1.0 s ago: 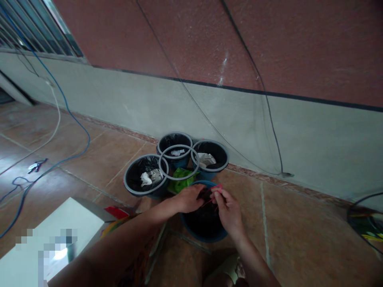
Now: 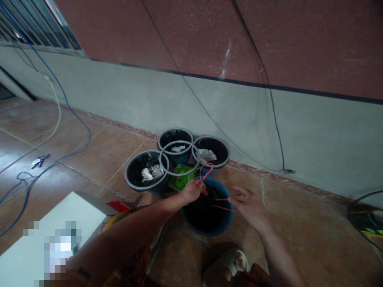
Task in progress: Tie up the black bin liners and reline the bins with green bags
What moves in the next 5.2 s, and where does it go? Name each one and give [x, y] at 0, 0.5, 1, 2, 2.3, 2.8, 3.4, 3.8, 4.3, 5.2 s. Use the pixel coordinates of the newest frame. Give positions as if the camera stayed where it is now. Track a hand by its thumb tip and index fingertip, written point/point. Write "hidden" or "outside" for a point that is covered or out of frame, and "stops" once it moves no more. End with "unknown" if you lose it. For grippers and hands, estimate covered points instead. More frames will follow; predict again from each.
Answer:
left hand: [204, 183]/[206, 191] [207, 188]/[209, 196] [211, 207]/[213, 211] [209, 193]/[211, 201] [208, 198]/[212, 201] [209, 201]/[213, 204] [212, 198]/[212, 200] [206, 193]/[206, 196] [200, 194]/[199, 197] [213, 202]/[212, 203]
right hand: [230, 198]/[229, 191] [214, 201]/[215, 212] [215, 194]/[215, 204] [210, 209]/[209, 218] [211, 221]/[211, 227] [215, 200]/[205, 194] [210, 201]/[207, 203] [223, 196]/[219, 198] unknown

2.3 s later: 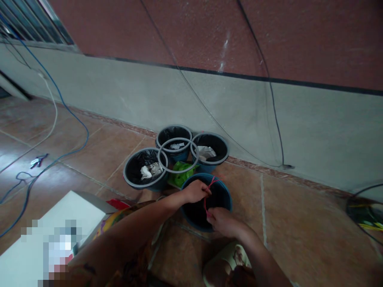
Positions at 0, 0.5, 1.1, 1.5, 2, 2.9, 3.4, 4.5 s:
left hand: [207, 195]/[211, 198] [208, 197]/[212, 201] [210, 195]/[211, 197] [205, 189]/[204, 193] [199, 191]/[198, 194] [212, 199]/[211, 200] [208, 194]/[211, 198] [205, 194]/[209, 195]
right hand: [209, 217]/[210, 223] [213, 196]/[204, 191] [209, 197]/[206, 200] [222, 192]/[217, 194] unknown

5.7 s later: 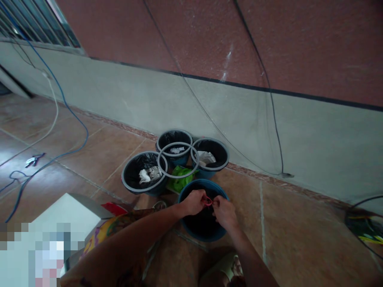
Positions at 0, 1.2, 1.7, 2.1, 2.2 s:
black bin liner with red drawstring: [204, 219] [203, 219] [205, 220] [218, 205] [222, 210]
left hand: [206, 203]/[206, 204] [201, 212]/[202, 214] [207, 205]/[214, 203] [223, 209]/[220, 186] [225, 215]/[223, 187]
right hand: [215, 202]/[212, 204] [203, 221]/[204, 200] [211, 207]/[208, 199] unknown

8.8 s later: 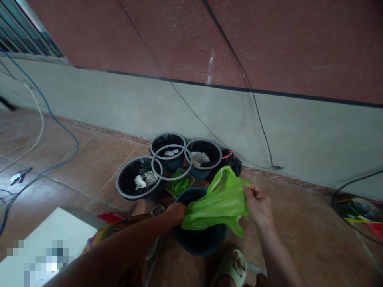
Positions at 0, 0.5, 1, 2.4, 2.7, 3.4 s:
green plastic bag: [218, 203] [229, 208] [211, 215] [206, 213] [204, 220] [193, 228]
left hand: [185, 217]/[186, 219] [180, 215]/[182, 214] [206, 198]/[205, 206] unknown
right hand: [243, 185]/[241, 188] [256, 203]/[255, 203] [187, 245]/[181, 222] [201, 229]/[196, 222] [201, 243]/[193, 234] [212, 210]/[205, 199]

